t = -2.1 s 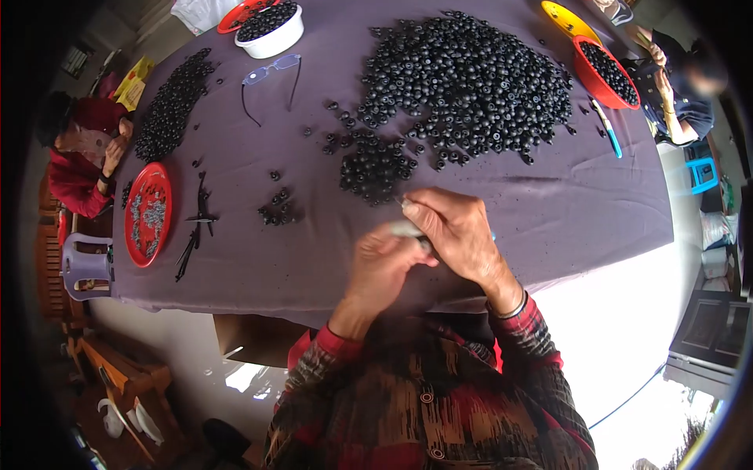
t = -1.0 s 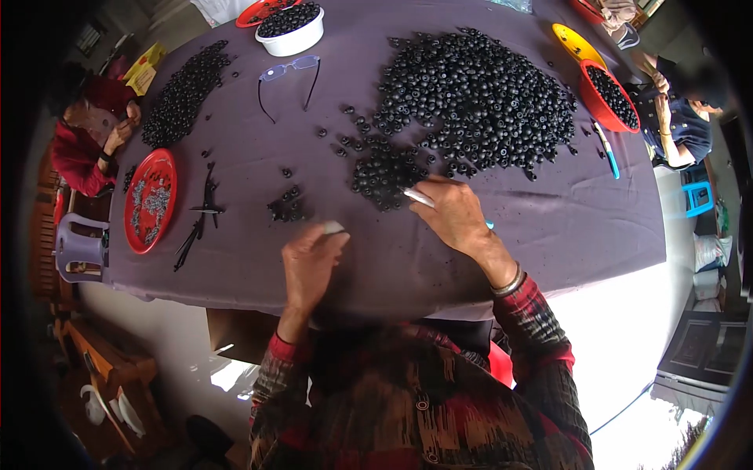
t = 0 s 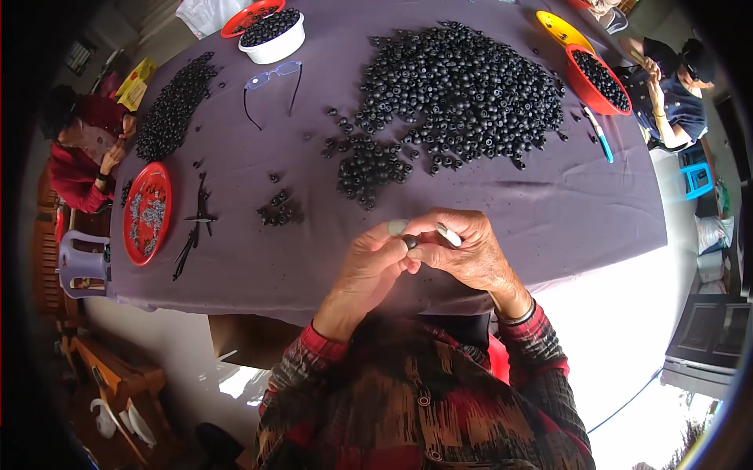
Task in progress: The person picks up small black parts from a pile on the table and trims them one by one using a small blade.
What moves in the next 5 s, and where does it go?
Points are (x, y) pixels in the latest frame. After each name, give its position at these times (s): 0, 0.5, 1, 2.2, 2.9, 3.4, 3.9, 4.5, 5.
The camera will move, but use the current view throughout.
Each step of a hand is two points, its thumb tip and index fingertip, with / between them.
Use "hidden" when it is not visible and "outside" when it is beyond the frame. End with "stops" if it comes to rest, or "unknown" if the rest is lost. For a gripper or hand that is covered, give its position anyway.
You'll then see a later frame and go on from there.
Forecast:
white and blue craft knife: (452, 236) (455, 250) (458, 231) (437, 250) (437, 244) (464, 234) (423, 242) (390, 211) (436, 257)
small black part: (409, 242) (414, 253) (414, 247) (412, 241) (413, 238) (418, 246) (397, 275) hidden hidden
left hand: (403, 243)/(414, 230) (406, 247)/(416, 235) (405, 246)/(413, 236) (398, 235)/(407, 226) (399, 234)/(407, 225) (409, 241)/(414, 229) (395, 272)/(401, 248) (309, 215)/(297, 209) (395, 249)/(407, 242)
right hand: (413, 249)/(403, 236) (413, 262)/(410, 248) (423, 234)/(419, 226) (427, 262)/(425, 245) (425, 248)/(422, 238) (434, 252)/(439, 222) (403, 252)/(404, 251) (383, 219)/(379, 205) (410, 260)/(407, 241)

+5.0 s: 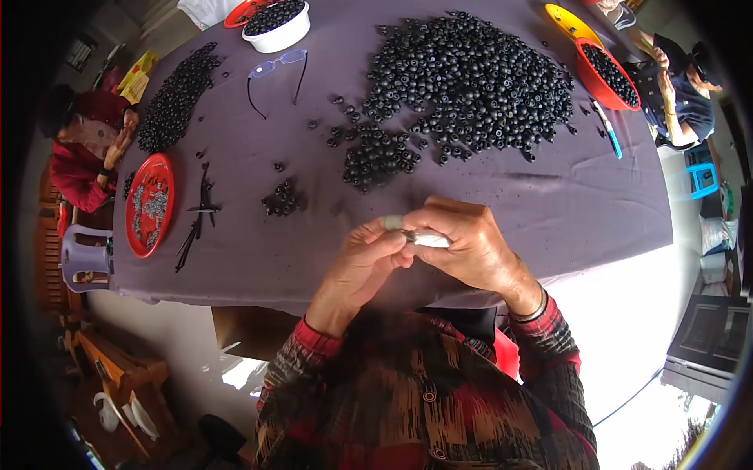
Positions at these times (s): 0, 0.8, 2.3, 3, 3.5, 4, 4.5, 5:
white and blue craft knife: (437, 241) (448, 213) (468, 203) (416, 211) (466, 236) (482, 240) (481, 247) (483, 213)
small black part: hidden hidden hidden hidden (441, 232) (436, 239) (442, 247) (442, 227)
left hand: (396, 233)/(408, 227) (404, 228)/(416, 223) (327, 209)/(325, 200) (384, 221)/(381, 209) (432, 234)/(437, 222) (423, 230)/(434, 225) (432, 242)/(439, 230) (436, 225)/(441, 217)
right hand: (410, 244)/(407, 225) (415, 227)/(412, 224) (451, 209)/(453, 204) (414, 213)/(412, 204) (442, 239)/(440, 227) (441, 250)/(445, 229) (442, 259)/(444, 239) (448, 226)/(443, 223)

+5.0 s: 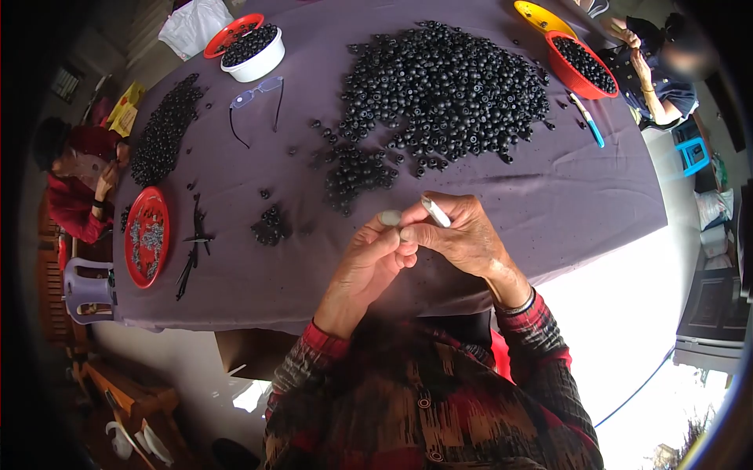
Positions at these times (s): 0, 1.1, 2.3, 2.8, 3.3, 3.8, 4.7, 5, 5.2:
white and blue craft knife: (439, 215) (418, 241) (426, 206) (422, 246) (359, 224) (387, 215) (530, 280) (538, 283) (542, 289)
small black part: (401, 233) (397, 232) (401, 231) (401, 270) hidden hidden hidden hidden hidden
left hand: (397, 232)/(401, 223) (382, 226)/(393, 218) (396, 234)/(396, 219) (395, 266)/(398, 242) (313, 228)/(310, 220) (356, 229)/(355, 221) (503, 282)/(509, 270) (511, 291)/(516, 274) (510, 291)/(517, 276)
right hand: (405, 231)/(402, 229) (415, 255)/(411, 229) (421, 209)/(419, 194) (395, 259)/(396, 261) (360, 223)/(356, 218) (375, 217)/(376, 207) (523, 296)/(521, 287) (529, 299)/(534, 294) (534, 302)/(538, 296)

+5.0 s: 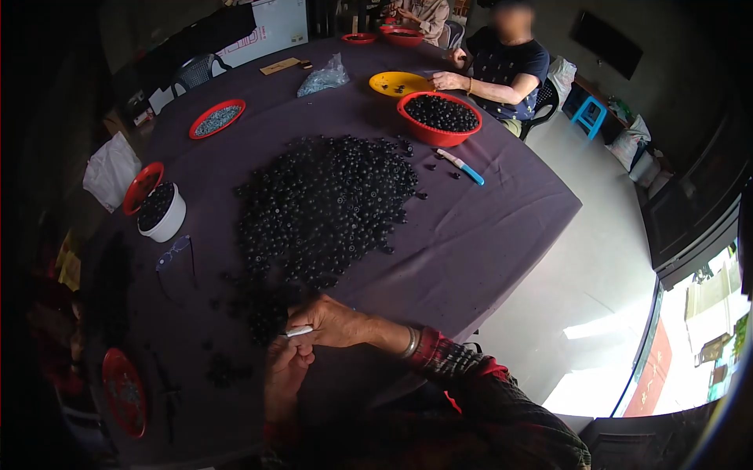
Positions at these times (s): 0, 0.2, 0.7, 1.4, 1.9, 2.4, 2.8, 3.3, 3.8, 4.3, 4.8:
white and blue craft knife: (301, 330) (309, 334) (375, 336) (414, 380) (438, 384) (450, 385) (450, 382) (477, 363) (452, 379) (324, 344) (376, 347)
small black part: hidden hidden (333, 348) (391, 378) (418, 384) (428, 387) (427, 384) (446, 387) (450, 400) hidden hidden
left hand: (294, 343)/(297, 329) (299, 344)/(303, 330) (329, 352)/(330, 343) (382, 379)/(383, 371) (408, 389)/(410, 379) (418, 390)/(418, 382) (425, 387)/(425, 378) (441, 391)/(438, 377) (446, 401)/(436, 383) (370, 400)/(365, 396) (378, 402)/(373, 399)
right hand: (297, 346)/(301, 340) (305, 346)/(306, 341) (366, 351)/(359, 329) (411, 389)/(405, 374) (436, 392)/(429, 379) (448, 396)/(440, 381) (446, 388)/(440, 377) (466, 384)/(456, 369) (441, 396)/(442, 397) (324, 351)/(316, 342) (375, 344)/(376, 342)

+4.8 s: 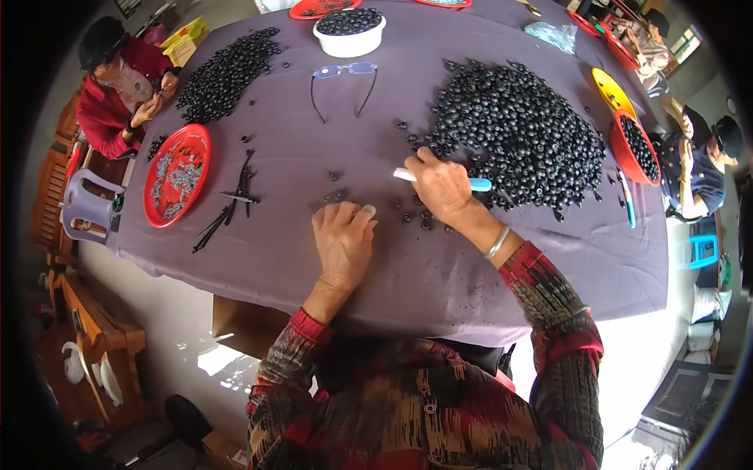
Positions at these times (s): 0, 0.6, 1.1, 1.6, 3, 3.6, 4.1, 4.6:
white and blue craft knife: (411, 176) (493, 293) (519, 301) (527, 295) (510, 301) (542, 288) (529, 298) (509, 264)
small black part: hidden (473, 287) (486, 295) (493, 296) (494, 289) (503, 288) (501, 306) hidden
left hand: (372, 221)/(370, 212) (466, 289)/(473, 282) (474, 290)/(486, 284) (485, 293)/(495, 286) (484, 287)/(496, 274) (496, 284)/(505, 270) (500, 304)/(509, 286) (439, 290)/(437, 277)
right hand: (412, 174)/(414, 171) (468, 299)/(476, 281) (491, 302)/(490, 285) (497, 299)/(496, 290) (504, 311)/(508, 292) (525, 292)/(525, 270) (509, 303)/(501, 303) (503, 268)/(507, 262)

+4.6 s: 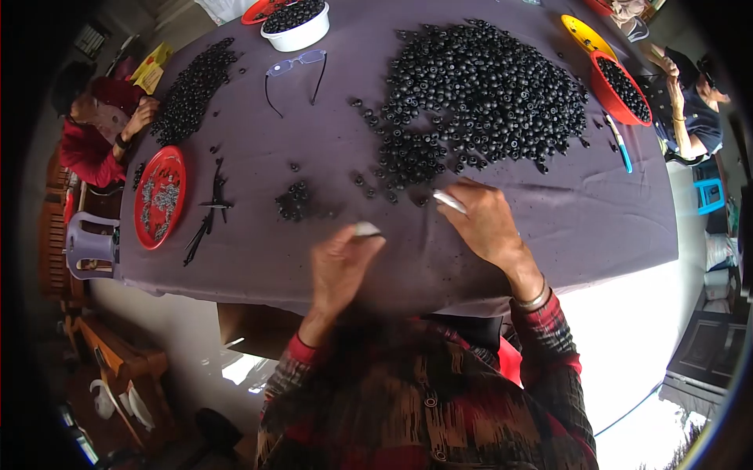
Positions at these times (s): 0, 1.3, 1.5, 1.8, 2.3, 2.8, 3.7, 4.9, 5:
white and blue craft knife: (453, 202) (522, 262) (523, 264) (532, 256) (503, 278) (505, 278) (502, 271) (517, 265) (505, 264)
small black part: (420, 201) (478, 264) (478, 264) (476, 264) (474, 261) (483, 269) (483, 263) (479, 278) (468, 281)
left hand: (380, 240)/(375, 227) (475, 263)/(487, 254) (474, 261)/(484, 251) (473, 267)/(484, 257) (467, 261)/(479, 251) (475, 267)/(486, 254) (476, 264)/(486, 251) (475, 280)/(471, 241) (466, 282)/(460, 242)
right hand: (447, 208)/(450, 200) (484, 274)/(482, 258) (485, 271)/(482, 259) (501, 255)/(495, 245) (496, 290)/(496, 270) (497, 290)/(498, 271) (492, 279)/(495, 262) (490, 276)/(487, 281) (481, 275)/(477, 283)

